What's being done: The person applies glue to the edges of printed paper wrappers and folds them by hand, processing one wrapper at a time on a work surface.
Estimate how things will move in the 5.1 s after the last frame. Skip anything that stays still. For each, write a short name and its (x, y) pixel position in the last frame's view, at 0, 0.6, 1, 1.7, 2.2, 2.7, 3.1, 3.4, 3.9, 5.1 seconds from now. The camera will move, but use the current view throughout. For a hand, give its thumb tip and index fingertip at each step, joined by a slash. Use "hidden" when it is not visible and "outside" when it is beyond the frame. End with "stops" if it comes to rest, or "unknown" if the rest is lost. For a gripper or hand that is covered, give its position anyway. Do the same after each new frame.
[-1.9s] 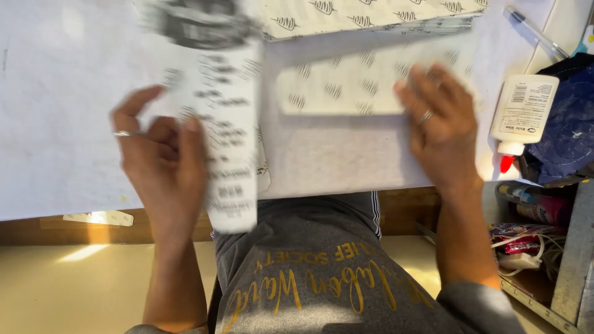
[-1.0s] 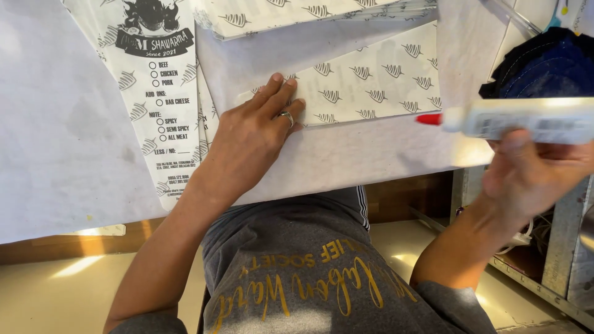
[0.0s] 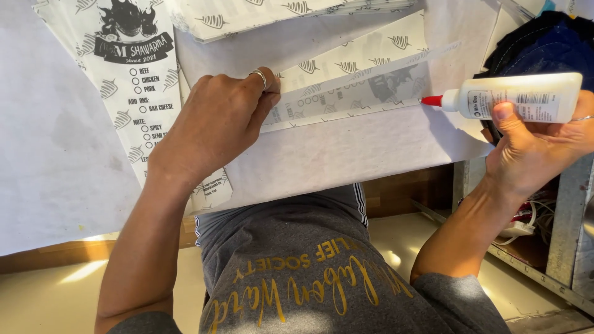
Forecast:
white glue bottle with red tip: (512, 99) (327, 114) (485, 87) (480, 97) (480, 97) (480, 97) (480, 97) (480, 97) (499, 94) (506, 89)
printed paper shawarma wrapper: (348, 82) (337, 78) (343, 84) (345, 81) (332, 85) (345, 153) (184, 121) (137, 97) (133, 99) (133, 99)
printed paper shawarma wrapper: hidden hidden hidden hidden hidden outside outside (328, 82) (332, 79) (337, 79)
left hand: (270, 93)/(263, 101) (267, 82)/(262, 92) (298, 120)/(279, 97) (302, 166)/(300, 104) (348, 168)/(325, 86) (314, 177)/(321, 159) (149, 149)/(127, 138) (118, 128)/(112, 102) (272, 121)/(282, 106) (267, 91)/(262, 97)
right hand: (499, 99)/(542, 102) (318, 125)/(348, 104) (505, 79)/(536, 61) (364, 149)/(390, 89) (325, 140)/(334, 68) (391, 30)/outside (352, 18)/(334, 1) (384, 108)/(382, 90) (490, 97)/(517, 86) (491, 90)/(533, 92)

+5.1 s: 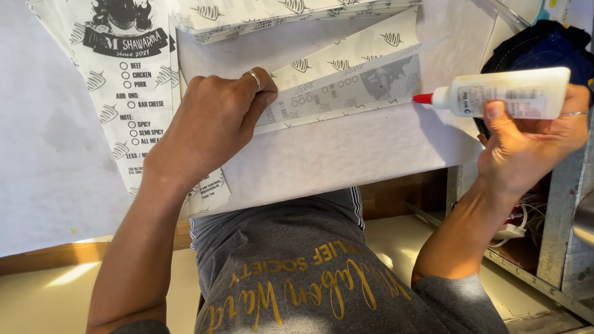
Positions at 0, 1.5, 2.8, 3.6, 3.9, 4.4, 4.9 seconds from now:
white glue bottle with red tip: (503, 95) (475, 87) stops
printed paper shawarma wrapper: (339, 82) (325, 83) (321, 86) (326, 81) (321, 84) (333, 91) (336, 117)
left hand: (268, 92)/(262, 99) (278, 128)/(276, 126) (294, 147)/(300, 114) (296, 99)/(295, 66) (279, 121)/(239, 86) (350, 139)/(320, 75) (350, 199)/(330, 114)
right hand: (489, 96)/(529, 98) (383, 102)/(379, 102) (382, 123)/(384, 93) (349, 87)/(379, 22) (345, 94)/(385, 21) (345, 115)/(381, 39) (376, 99)/(429, 36)

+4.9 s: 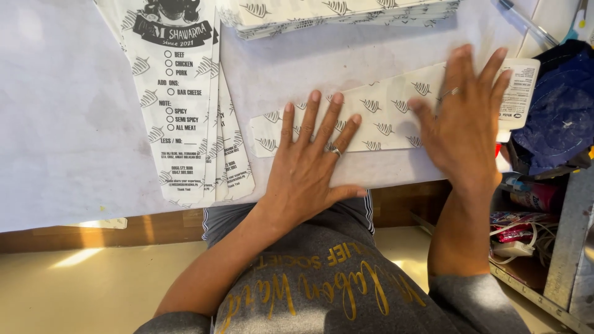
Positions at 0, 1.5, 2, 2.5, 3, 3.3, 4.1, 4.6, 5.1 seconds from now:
white glue bottle with red tip: (518, 95) (542, 118) (444, 131) (552, 123) (509, 114) (383, 127) (530, 97) stops
printed paper shawarma wrapper: (371, 116) (157, 82) stops
printed paper shawarma wrapper: hidden (370, 95) (375, 88) (377, 92) (376, 93) (372, 91) (372, 97) (368, 116) (232, 97)
printed paper shawarma wrapper: hidden (351, 42) (351, 42) (351, 42) (351, 42) (351, 42) (351, 42) (351, 42) (375, 39)
left hand: (373, 198)/(360, 115) (319, 127)/(325, 116) (314, 111)/(309, 114) (315, 104)/(303, 111) (317, 99)/(305, 106) (313, 92)/(308, 98) (330, 172)/(337, 130) (348, 217)/(353, 133) (194, 142)/(167, 146)
right hand: (409, 102)/(462, 46) (534, 126)/(572, 103) (425, 141)/(464, 125) (537, 119)/(574, 113) (492, 117)/(531, 121) (371, 134)/(402, 116) (466, 115)/(490, 89) (461, 113)/(490, 73) (443, 51)/(494, 17)

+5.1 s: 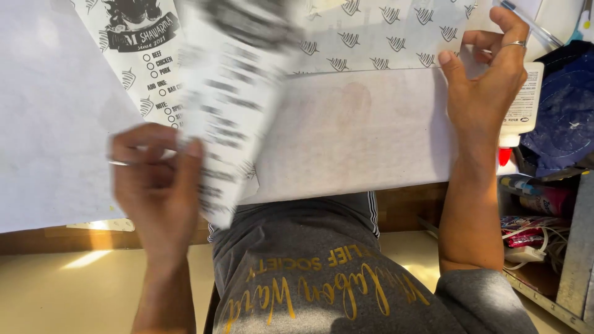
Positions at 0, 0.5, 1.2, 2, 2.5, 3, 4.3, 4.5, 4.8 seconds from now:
white glue bottle with red tip: (523, 102) (523, 102) (551, 111) (554, 119) (422, 117) (418, 105) (514, 90) stops
printed paper shawarma wrapper: (232, 97) (173, 82) (173, 82) (173, 82) (173, 82) (173, 82) (173, 82) hidden hidden
printed paper shawarma wrapper: (371, 39) (370, 92) (376, 85) (378, 89) (370, 86) (365, 83) (322, 119) (167, 80) (165, 81)
printed paper shawarma wrapper: hidden hidden hidden hidden hidden hidden hidden (355, 52) (368, 100)
left hand: (194, 141)/(169, 144) (304, 130)/(302, 102) (315, 98)/(315, 108) (318, 94)/(302, 103) (313, 83)/(307, 95) (324, 104)/(315, 107) (251, 184)/(258, 176) (154, 118)/(151, 109) (228, 113)/(226, 92)
right hand: (442, 51)/(491, 16) (452, 102)/(475, 75) (517, 134)/(578, 99) (530, 135)/(580, 112) (411, 131)/(452, 113) (420, 116)/(449, 89) (391, 36)/(384, 2) (414, 50)/(394, 40) (468, 103)/(474, 89)

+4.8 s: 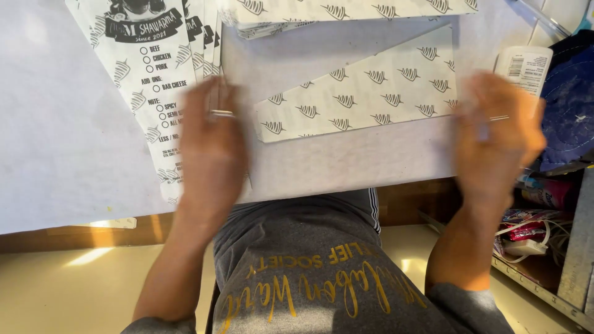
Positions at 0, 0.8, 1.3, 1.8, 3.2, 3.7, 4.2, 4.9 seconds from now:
white glue bottle with red tip: (522, 74) (480, 113) (546, 110) (497, 108) (520, 96) (520, 96) (520, 96) (518, 101)
printed paper shawarma wrapper: (367, 95) (376, 85) (377, 88) (373, 88) (370, 88) (389, 137) (169, 92) (172, 95)
printed paper shawarma wrapper: hidden hidden hidden hidden hidden (346, 7) (359, 41) (377, 88)
left hand: (222, 111)/(219, 89) (321, 98)/(314, 99) (318, 94)/(310, 98) (316, 91)/(309, 97) (330, 157)/(333, 127) (302, 195)/(314, 189) (153, 135)/(153, 138) (323, 120)/(324, 102)
right hand: (470, 97)/(477, 82) (451, 136)/(491, 102) (517, 120)/(577, 95) (471, 121)/(510, 99) (409, 149)/(438, 107) (415, 43)/outside unknown

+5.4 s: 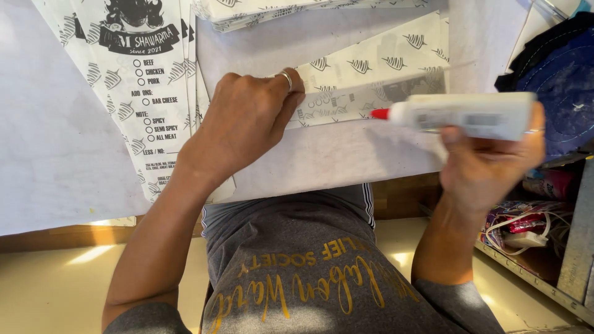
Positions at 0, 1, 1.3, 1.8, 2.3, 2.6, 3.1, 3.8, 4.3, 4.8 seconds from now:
white glue bottle with red tip: (464, 115) (482, 102) (344, 118) (495, 94) (496, 85) (496, 85) (496, 85) (547, 106) (430, 132) (548, 125)
printed paper shawarma wrapper: (362, 76) (361, 76) (352, 72) (352, 84) (351, 80) (349, 97) (261, 111) (134, 105) stops
printed paper shawarma wrapper: hidden hidden hidden hidden hidden hidden (375, 82) (359, 83) stops
left hand: (295, 92)/(286, 99) (288, 80)/(282, 88) (283, 71)/(281, 82) (316, 135)/(301, 100) (330, 169)/(330, 108) (334, 190)/(326, 124) (206, 169)/(193, 168) (296, 126)/(297, 96) (287, 92)/(276, 101) (285, 87)/(274, 96)
right hand: (449, 126)/(494, 109) (466, 110)/(511, 103) (343, 130)/(373, 102) (512, 92)/(522, 93) (335, 176)/(347, 108) (444, 125)/(460, 82) (452, 112)/(459, 90) (531, 117)/(559, 100) (408, 140)/(457, 123) (531, 119)/(579, 111)

